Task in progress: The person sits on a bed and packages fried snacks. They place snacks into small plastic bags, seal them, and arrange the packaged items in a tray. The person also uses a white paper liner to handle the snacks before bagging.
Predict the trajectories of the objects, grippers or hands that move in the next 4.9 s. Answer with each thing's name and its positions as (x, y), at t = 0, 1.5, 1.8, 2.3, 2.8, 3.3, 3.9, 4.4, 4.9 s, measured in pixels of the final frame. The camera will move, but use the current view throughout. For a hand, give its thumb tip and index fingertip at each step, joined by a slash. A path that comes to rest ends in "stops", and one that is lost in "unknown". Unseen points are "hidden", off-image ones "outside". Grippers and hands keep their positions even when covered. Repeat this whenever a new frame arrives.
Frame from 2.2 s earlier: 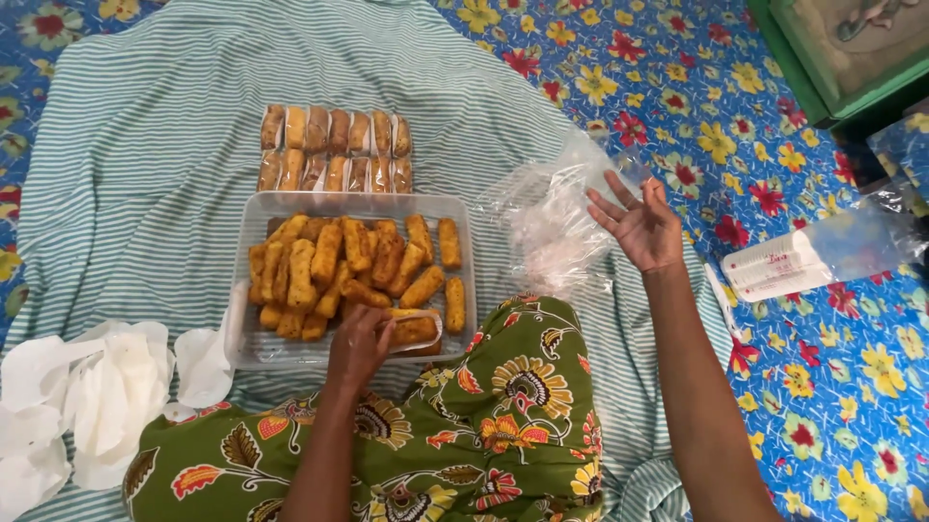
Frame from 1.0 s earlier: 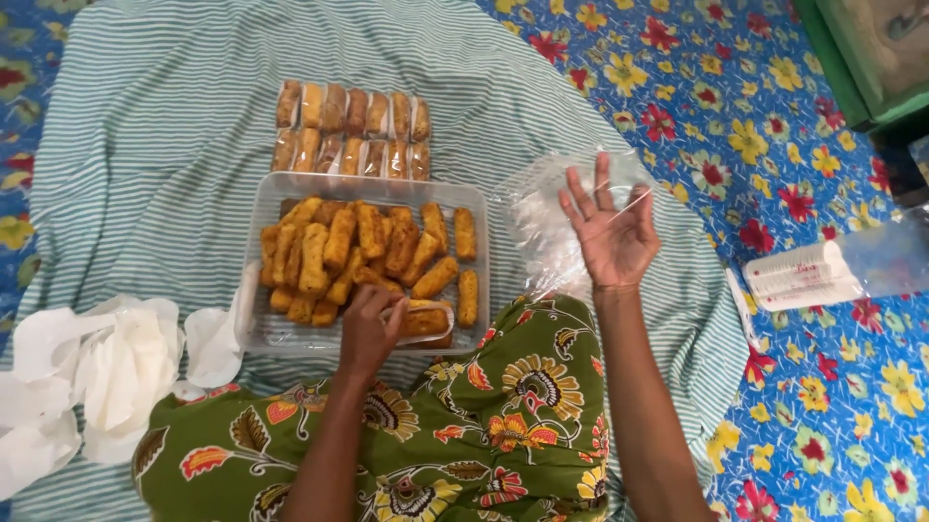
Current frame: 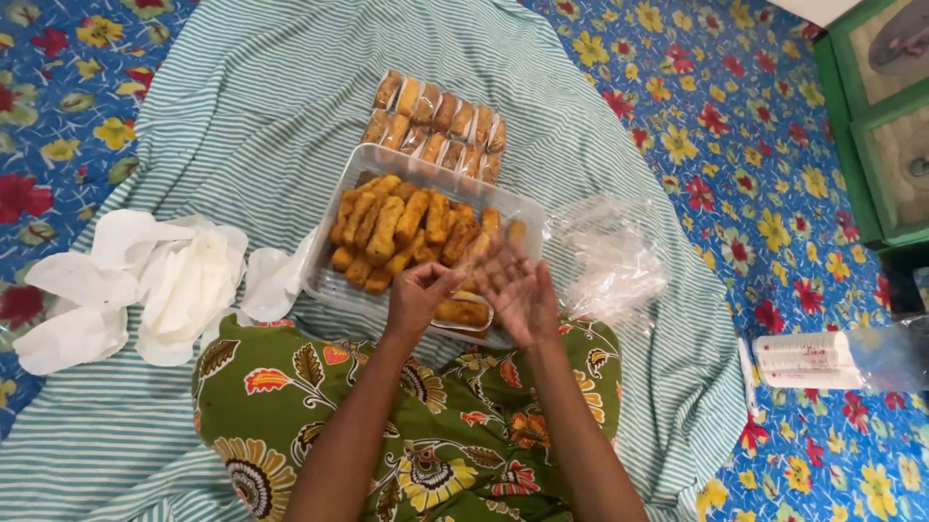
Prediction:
small clear plastic bag: (491, 258) (503, 283) (502, 278) (498, 276) (492, 282) (493, 272) (494, 277) (509, 278) (520, 286)
left hand: (464, 272)/(460, 278) (477, 291)/(475, 283) (475, 289)/(470, 290) (473, 285)/(460, 298) (480, 294)/(465, 309) (472, 295)/(455, 275) (480, 298)/(481, 293) (480, 300)/(488, 290) (489, 301)/(499, 284)
right hand: (547, 262)/(518, 247) (488, 281)/(490, 282) (485, 281)/(484, 288) (504, 291)/(515, 293) (465, 313)/(478, 307) (479, 306)/(485, 308) (472, 308)/(479, 308) (543, 275)/(558, 266) (560, 275)/(563, 278)

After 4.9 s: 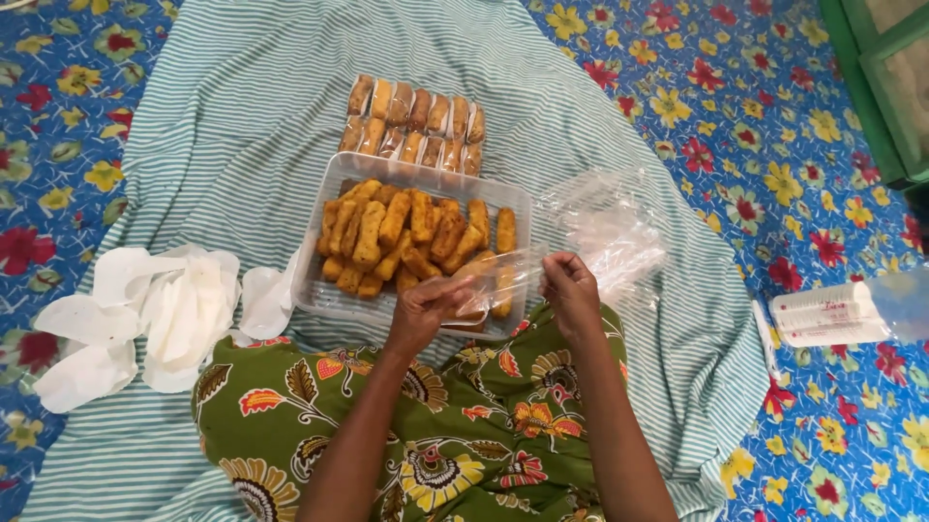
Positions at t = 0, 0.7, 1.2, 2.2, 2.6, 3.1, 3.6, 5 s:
small clear plastic bag: (502, 276) (513, 283) (513, 281) (516, 272) (516, 286) (510, 289) (524, 287) (546, 296)
white paper liner: (466, 320) (466, 320) (466, 320) (466, 320) (466, 320) (466, 320) (466, 320) (484, 280)
left hand: (469, 294)/(476, 277) (471, 306)/(481, 289) (473, 298)/(482, 278) (466, 295)/(469, 272) (476, 308)/(476, 282) (480, 309)/(480, 279) (439, 280)/(440, 261) (447, 319)/(467, 289)
right hand: (545, 259)/(549, 262) (557, 255)/(559, 261) (555, 264)/(557, 260) (568, 269)/(571, 240) (524, 289)/(507, 261) (528, 270)/(507, 258) (562, 257)/(537, 251) (581, 270)/(553, 263)

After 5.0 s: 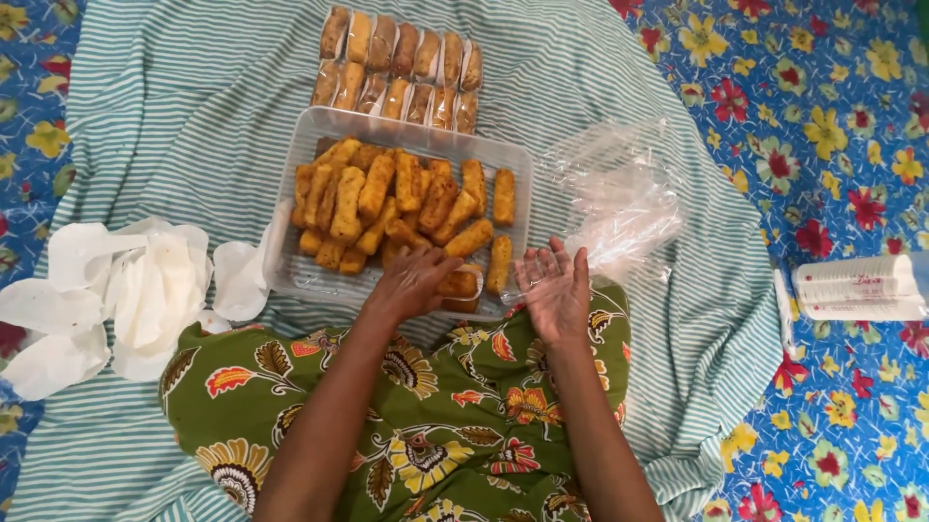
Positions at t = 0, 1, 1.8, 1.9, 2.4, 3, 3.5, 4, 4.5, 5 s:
small clear plastic bag: (544, 278) (560, 287) (557, 259) (551, 256) (528, 260) (515, 271) (502, 281) (501, 272) (497, 260) (491, 259)
golden fried snack roll: (454, 283) (455, 281) (473, 282) (476, 281) (482, 279) (481, 287) (493, 290) (500, 277) (499, 261) (492, 258)
white paper liner: (469, 274) (468, 288) (503, 271) (503, 266) (498, 267) (476, 298) (469, 314) (470, 305) (470, 275) (452, 279)
left hand: (437, 299)/(458, 267) (445, 295)/(441, 279) (467, 296)/(466, 272) (469, 296)/(466, 272) (479, 292)/(474, 272) (482, 302)/(475, 277) (474, 321)/(474, 284) (478, 308)/(474, 287) (473, 289)/(455, 288) (459, 274)/(444, 272)
right hand: (585, 251)/(554, 240) (602, 256)/(567, 245) (594, 227)/(558, 221) (586, 226)/(551, 219) (556, 234)/(523, 227) (507, 260)/(508, 239) (524, 250)/(522, 230) (501, 260)/(496, 234) (484, 261)/(483, 244) (456, 275)/(457, 254)

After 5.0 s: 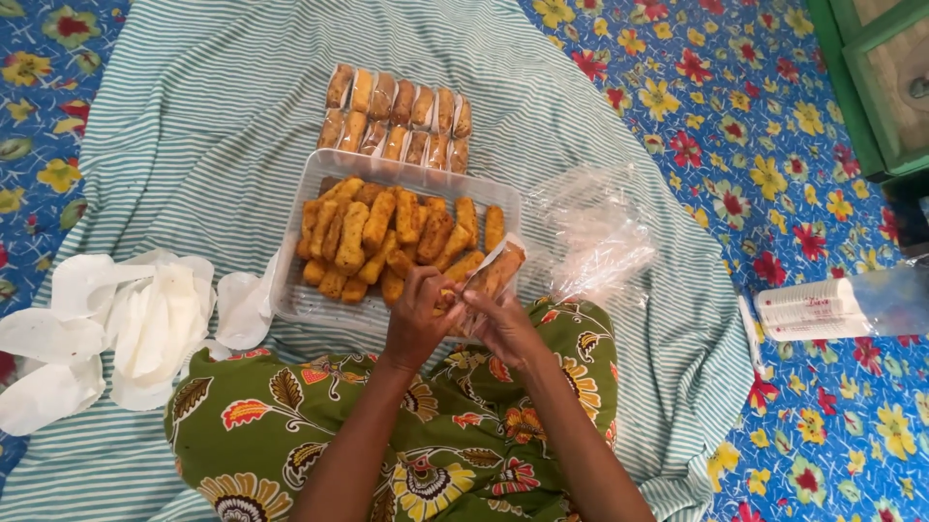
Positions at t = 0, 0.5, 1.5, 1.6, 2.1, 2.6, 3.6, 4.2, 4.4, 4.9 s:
small clear plastic bag: (492, 277) (491, 283) (511, 287) (513, 288) (514, 282) (483, 334) stops
golden fried snack roll: (495, 274) (492, 281) (514, 282) (516, 283) (516, 278) (483, 334) (469, 334) stops
white paper liner: (488, 262) (485, 269) (501, 276) (504, 277) (502, 273) (492, 290) (472, 322) stops
left hand: (462, 293)/(449, 290) (456, 296)/(446, 300) (480, 323)/(472, 329) (479, 323)/(473, 328) (494, 338)/(487, 339) (469, 313)/(462, 277) (453, 304)/(453, 310) (453, 299)/(442, 314) (455, 297)/(440, 315) (446, 302)/(435, 312)
right hand: (461, 291)/(460, 273) (450, 309)/(452, 287) (479, 314)/(483, 294) (483, 313)/(485, 292) (482, 311)/(485, 289) (502, 382)/(486, 373) (499, 334)/(499, 333) (500, 324)/(511, 335) stops

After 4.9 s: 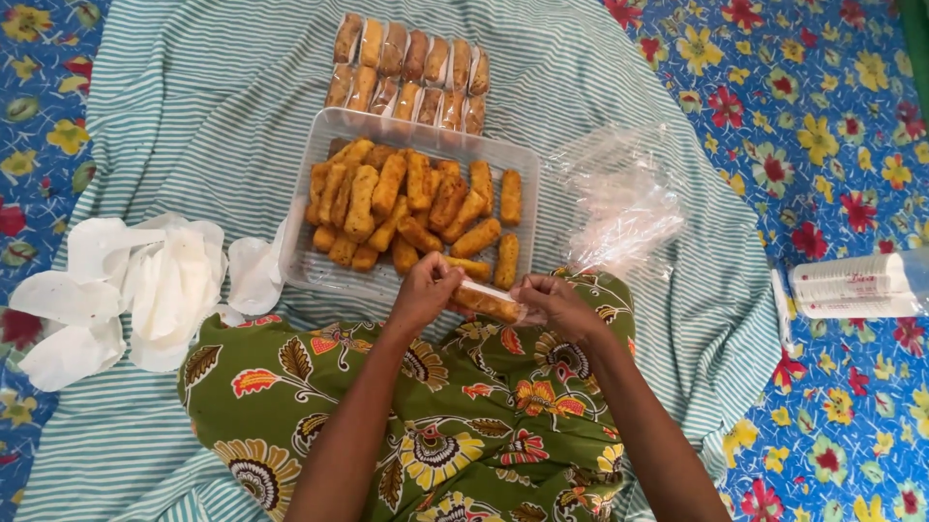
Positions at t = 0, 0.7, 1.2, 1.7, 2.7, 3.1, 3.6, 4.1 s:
small clear plastic bag: (491, 300) (493, 299) (502, 298) (496, 297) (487, 284) (509, 332) (514, 368) (531, 350)
golden fried snack roll: (486, 303) (490, 299) (501, 293) (494, 294) (479, 279) (504, 324) (506, 346) (530, 326)
white paper liner: (488, 291) (492, 287) (488, 302) (479, 301) (466, 290) (489, 330) (491, 346) (517, 325)
left hand: (458, 272)/(446, 282) (449, 266)/(456, 278) (460, 288)/(466, 253) (483, 317)/(485, 269) (475, 301)/(469, 258) (492, 345)/(498, 302) (491, 348)/(497, 306) (465, 280)/(456, 294)
right hand: (511, 295)/(526, 301) (519, 297)/(513, 280) (528, 299)/(510, 285) (524, 299)/(508, 286) (567, 290)/(554, 280) (505, 320)/(489, 282) (489, 361)/(482, 309) (523, 325)/(508, 300)

